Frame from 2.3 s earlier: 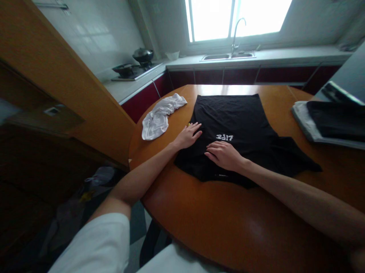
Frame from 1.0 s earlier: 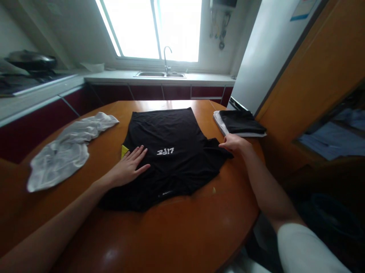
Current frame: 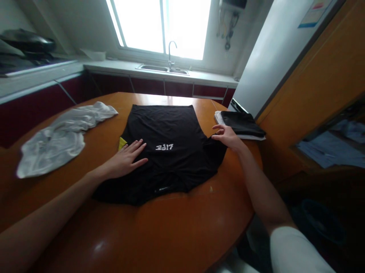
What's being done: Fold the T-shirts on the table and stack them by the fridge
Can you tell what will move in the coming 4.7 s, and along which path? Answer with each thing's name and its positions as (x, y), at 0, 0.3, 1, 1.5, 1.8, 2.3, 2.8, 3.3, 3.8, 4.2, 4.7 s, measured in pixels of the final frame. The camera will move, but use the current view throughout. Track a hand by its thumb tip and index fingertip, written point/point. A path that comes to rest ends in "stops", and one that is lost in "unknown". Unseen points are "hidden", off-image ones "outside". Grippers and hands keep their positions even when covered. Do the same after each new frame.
left hand: (146, 160)/(145, 144) (146, 160)/(146, 144) (181, 165)/(187, 164) (182, 165)/(183, 166) (184, 138)/(184, 140) (188, 140)/(188, 139) (189, 138)/(187, 140) (189, 139)/(187, 140) (186, 139)/(184, 140) (199, 147)/(201, 139) (194, 141)/(197, 137)
right hand: (211, 137)/(211, 129) (205, 131)/(202, 129) (207, 135)/(200, 134) (204, 137)/(198, 135) (208, 136)/(202, 132) (183, 168)/(184, 164) (186, 166)/(185, 165) (186, 165)/(186, 164) (182, 164)/(183, 165) (203, 134)/(198, 130) (205, 131)/(200, 130)

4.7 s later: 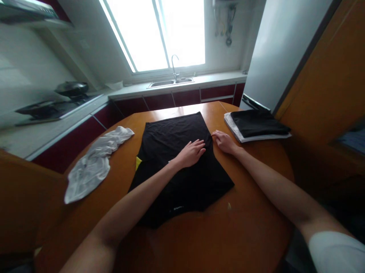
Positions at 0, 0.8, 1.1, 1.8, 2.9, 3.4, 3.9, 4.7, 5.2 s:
left hand: (205, 151)/(208, 145) (191, 174)/(196, 176) (196, 166)/(198, 167) (174, 141)/(174, 132) (167, 175)/(165, 162) (160, 171)/(155, 159) (140, 206)/(150, 194) (121, 220)/(138, 213) (113, 228)/(130, 224)
right hand: (216, 138)/(211, 136) (210, 140)/(209, 139) (210, 141)/(209, 139) (202, 146)/(201, 137) (186, 172)/(185, 158) (195, 159)/(199, 147) (203, 175)/(198, 172) (229, 189)/(219, 190) (233, 191)/(225, 191)

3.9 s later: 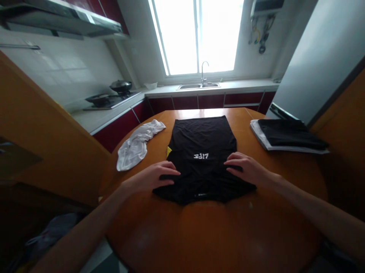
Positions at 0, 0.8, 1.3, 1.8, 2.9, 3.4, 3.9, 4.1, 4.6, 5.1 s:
black printed T-shirt: (201, 153) (201, 153) (202, 155) (204, 180) (200, 159) stops
left hand: (174, 181)/(181, 175) (157, 191)/(170, 188) (153, 194)/(164, 194) (146, 224)/(153, 227) (168, 158)/(167, 159) (176, 186)/(181, 172) (161, 194)/(157, 197) (155, 187)/(153, 190) (156, 188)/(153, 191) (155, 192)/(152, 187)
right hand: (228, 169)/(223, 166) (252, 188)/(241, 187) (256, 190)/(247, 189) (274, 200)/(272, 207) (226, 145)/(230, 146) (226, 180)/(218, 166) (247, 180)/(250, 182) (244, 178)/(246, 181) (245, 179)/(244, 183) (246, 185)/(244, 183)

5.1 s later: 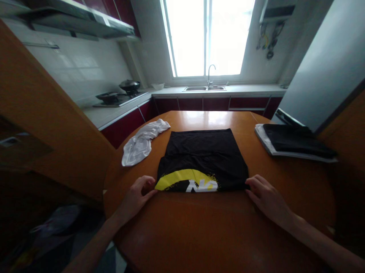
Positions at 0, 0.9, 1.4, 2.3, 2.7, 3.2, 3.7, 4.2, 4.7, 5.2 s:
black printed T-shirt: (202, 160) (202, 160) (202, 160) (204, 172) (203, 168) (204, 164) stops
left hand: (158, 188)/(155, 184) (184, 164)/(183, 154) (158, 194)/(169, 184) (151, 167)/(156, 164) (170, 152)/(170, 153) (169, 148)/(170, 148) (204, 167)/(201, 154) (201, 161)/(199, 150) (197, 155)/(195, 147) (191, 154)/(187, 144)
right hand: (249, 189)/(246, 186) (220, 164)/(222, 154) (242, 191)/(234, 179) (259, 158)/(257, 160) (230, 145)/(231, 146) (229, 143)/(229, 144) (206, 162)/(207, 151) (209, 153)/(211, 144) (224, 147)/(228, 141) (224, 148)/(227, 142)

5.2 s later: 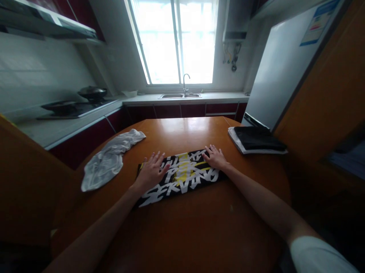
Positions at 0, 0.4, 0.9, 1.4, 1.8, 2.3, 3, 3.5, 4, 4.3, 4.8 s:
black printed T-shirt: (181, 174) (181, 174) (181, 174) (181, 174) (181, 174) (181, 174) (183, 172) (184, 174) (174, 176) (171, 177) (168, 177)
left hand: (170, 164)/(165, 154) (188, 183)/(186, 169) (188, 183)/(184, 167) (180, 173)/(177, 162) (180, 175)/(177, 163) (179, 174)/(177, 163) (180, 174)/(177, 163) (180, 175)/(178, 164) (183, 171)/(185, 156) stops
right hand: (203, 154)/(206, 147) (197, 155)/(197, 145) (186, 174)/(187, 161) (186, 174)/(187, 162) (185, 173)/(187, 162) (191, 163)/(192, 154) (215, 157)/(219, 158) (213, 160)/(213, 158) (192, 163)/(193, 151) (183, 172)/(187, 156) (185, 170)/(183, 158)

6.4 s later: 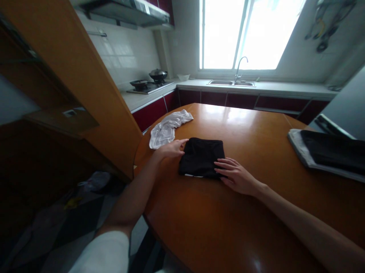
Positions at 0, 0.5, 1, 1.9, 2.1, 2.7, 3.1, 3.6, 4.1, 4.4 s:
black printed T-shirt: (202, 159) (203, 159) (203, 159) (202, 158) (202, 158) (204, 156) (230, 151) (317, 147) outside (360, 141)
left hand: (185, 153)/(189, 139) (203, 153)/(202, 143) (208, 156)/(206, 145) (191, 143)/(188, 141) (191, 143)/(189, 140) (196, 138)/(193, 128) (221, 131)/(213, 120) (302, 120)/(296, 107) outside (330, 116)/(325, 106)
right hand: (222, 178)/(213, 172) (219, 189)/(210, 169) (220, 178)/(213, 161) (223, 168)/(217, 160) (224, 166)/(217, 160) (229, 154)/(231, 144) (258, 144)/(253, 141) outside/(363, 141) outside outside

